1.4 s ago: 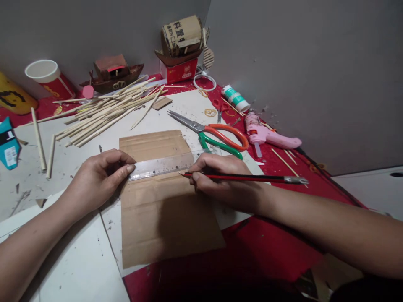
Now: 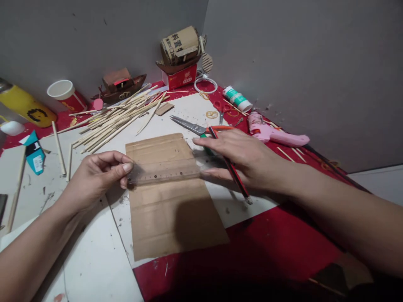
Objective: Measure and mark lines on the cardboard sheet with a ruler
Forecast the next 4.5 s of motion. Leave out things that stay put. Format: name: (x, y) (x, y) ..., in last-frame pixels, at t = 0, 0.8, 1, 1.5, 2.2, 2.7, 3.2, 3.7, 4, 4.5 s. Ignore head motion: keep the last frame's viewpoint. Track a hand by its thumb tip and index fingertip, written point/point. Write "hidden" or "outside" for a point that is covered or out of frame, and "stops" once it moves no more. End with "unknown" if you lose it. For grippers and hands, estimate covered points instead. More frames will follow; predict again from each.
clear plastic ruler: (171, 170) (182, 200) (183, 201) (184, 202) (184, 200) (189, 198) stops
red and black pencil: (230, 164) (233, 204) (231, 206) (232, 204) (233, 203) (284, 250) (273, 244) (268, 243) (270, 243) (267, 240)
left hand: (137, 166)/(132, 167) (144, 206)/(139, 209) (144, 208)/(139, 212) (147, 210)/(134, 214) (145, 209)/(132, 211) stops
right hand: (203, 173)/(190, 145) (208, 199)/(190, 187) (206, 198)/(190, 186) (211, 199)/(191, 186) (211, 198)/(192, 182) (223, 221)/(201, 218) (214, 218)/(201, 218) stops

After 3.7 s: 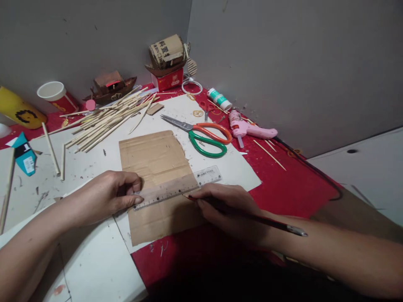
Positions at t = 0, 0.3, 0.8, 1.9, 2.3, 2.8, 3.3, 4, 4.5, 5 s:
brown cardboard sheet: (159, 182) (159, 182) (159, 182) (159, 182) (159, 182) (159, 182) (159, 182) (159, 182) (168, 153) (170, 148)
clear plastic ruler: (178, 187) (178, 187) (178, 187) (177, 186) (175, 183) (167, 177) (183, 140) (190, 122) (223, 94) (229, 91)
red and black pencil: (244, 216) (246, 215) (244, 213) (246, 211) (275, 205) (204, 181) (212, 154) (230, 159) (251, 141) (254, 140)
left hand: (138, 200)/(129, 201) (139, 200)/(128, 200) (138, 200)/(129, 200) (139, 200)/(129, 200) (143, 195)/(129, 198) (135, 173)/(128, 180) (123, 152)/(116, 148) (119, 151)/(119, 142) (133, 160)/(140, 160) (138, 175)/(147, 162)
right hand: (201, 201)/(190, 201) (202, 201)/(190, 203) (202, 200)/(191, 203) (202, 200)/(193, 206) (230, 178)/(209, 174) (189, 177)/(173, 160) (186, 154)/(190, 157) (190, 152)/(189, 156) (201, 137)/(203, 138) (205, 132)/(205, 134)

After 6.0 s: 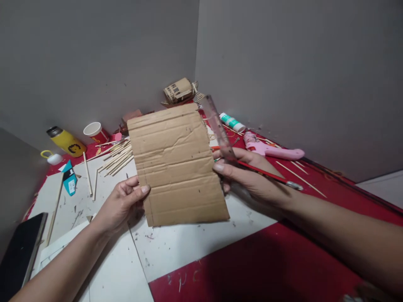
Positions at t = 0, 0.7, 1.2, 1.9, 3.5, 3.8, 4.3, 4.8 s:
brown cardboard sheet: (177, 164) (178, 180) (174, 176) (174, 184) stops
clear plastic ruler: (219, 132) (209, 145) (210, 129) (194, 204) (197, 203) stops
red and black pencil: (260, 171) (251, 176) (256, 171) (231, 206) (262, 207) (287, 226) (293, 228) (279, 235)
left hand: (153, 188)/(158, 179) (151, 194)/(151, 191) (157, 196)/(158, 194) (169, 209)/(167, 208) (165, 213)/(161, 218) (165, 214)/(161, 219) (165, 215)/(164, 218) (167, 213)/(162, 220)
right hand: (210, 165)/(211, 159) (209, 180)/(216, 179) (216, 166)/(212, 152) (207, 202)/(193, 194) (263, 208)/(219, 192) (223, 213)/(214, 213) (225, 217)/(219, 222) (220, 217)/(212, 219)

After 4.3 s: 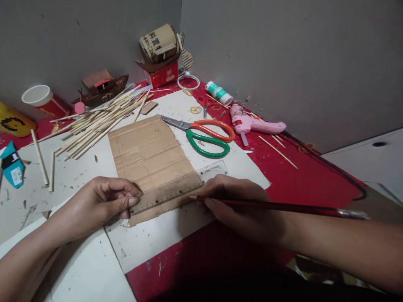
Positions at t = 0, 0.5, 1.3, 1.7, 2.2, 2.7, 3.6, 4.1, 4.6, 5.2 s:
brown cardboard sheet: (152, 166) (152, 166) (152, 166) (152, 166) (152, 166) (152, 166) (151, 167) (103, 184) (128, 144) (177, 193)
clear plastic ruler: (178, 187) (178, 188) (176, 187) (176, 187) (175, 189) (175, 188) (175, 139) (201, 104) (226, 100) (186, 136)
red and black pencil: (278, 206) (261, 213) (258, 211) (257, 212) (256, 208) (276, 210) (215, 162) (248, 145) (265, 133) (247, 167)
left hand: (140, 203)/(139, 205) (142, 201)/(137, 209) (143, 202)/(136, 211) (143, 201)/(137, 211) (143, 202)/(137, 210) (140, 203)/(137, 204) (112, 148)/(105, 143) (66, 124)/(86, 118) (78, 163)/(61, 164) (109, 280)/(117, 299)
right hand: (207, 198)/(200, 205) (201, 198)/(193, 202) (199, 198)/(192, 203) (198, 198)/(191, 203) (199, 198)/(193, 204) (206, 193)/(193, 195) (186, 155)/(183, 153) (204, 134)/(198, 126) (221, 115)/(213, 114) (198, 163)/(190, 140)

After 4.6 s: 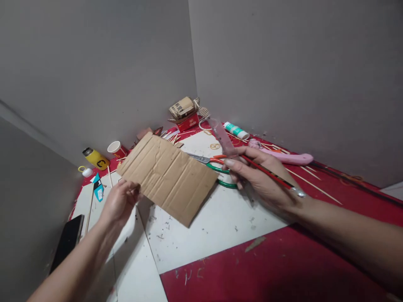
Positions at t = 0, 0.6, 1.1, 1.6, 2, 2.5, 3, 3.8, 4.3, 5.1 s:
brown cardboard sheet: (166, 176) (199, 213) stops
clear plastic ruler: (227, 148) (203, 172) (192, 200) (188, 195) (187, 198) (187, 195) (211, 226) (188, 198) (191, 203) (192, 202)
red and black pencil: (261, 171) (249, 196) (252, 215) (259, 185) (263, 189) (263, 177) (270, 188) (239, 216) (241, 208) (253, 198)
left hand: (141, 186)/(134, 186) (157, 250)/(160, 268) (170, 197)/(167, 203) (158, 203)/(156, 204) (157, 199)/(156, 208) (162, 211)/(160, 217) (216, 220)/(208, 231) (187, 235)/(194, 216) (170, 200)/(172, 205) (175, 212)/(174, 203)
right hand: (223, 159)/(223, 156) (212, 190)/(207, 174) (216, 212)/(199, 194) (212, 191)/(206, 178) (212, 191)/(213, 190) (216, 177)/(215, 170) (216, 182)/(211, 180) (216, 204)/(205, 194) (213, 203)/(202, 191) (216, 192)/(205, 185)

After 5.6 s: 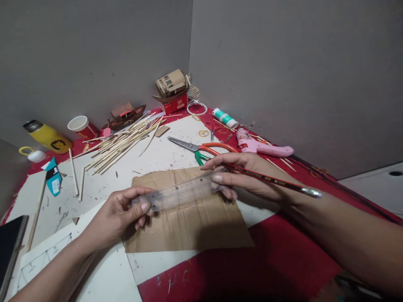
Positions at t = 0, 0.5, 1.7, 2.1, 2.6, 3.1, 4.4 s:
clear plastic ruler: (181, 194) (181, 190) (180, 182) (178, 181) (175, 182) (174, 189) (164, 205)
red and black pencil: (263, 178) (266, 203) (268, 169) (267, 165) (266, 169) (266, 182) (255, 227)
left hand: (153, 203)/(157, 195) (140, 189)/(152, 192) (138, 188)/(137, 180) (137, 189)/(140, 175) (136, 186)/(137, 177) (134, 183)/(135, 175) (160, 202)/(161, 208)
right hand: (210, 176)/(201, 171) (213, 184)/(206, 182) (208, 168)/(219, 175) (209, 166)/(218, 174) (209, 170)/(218, 177) (205, 188)/(211, 190) (187, 235)/(201, 229)

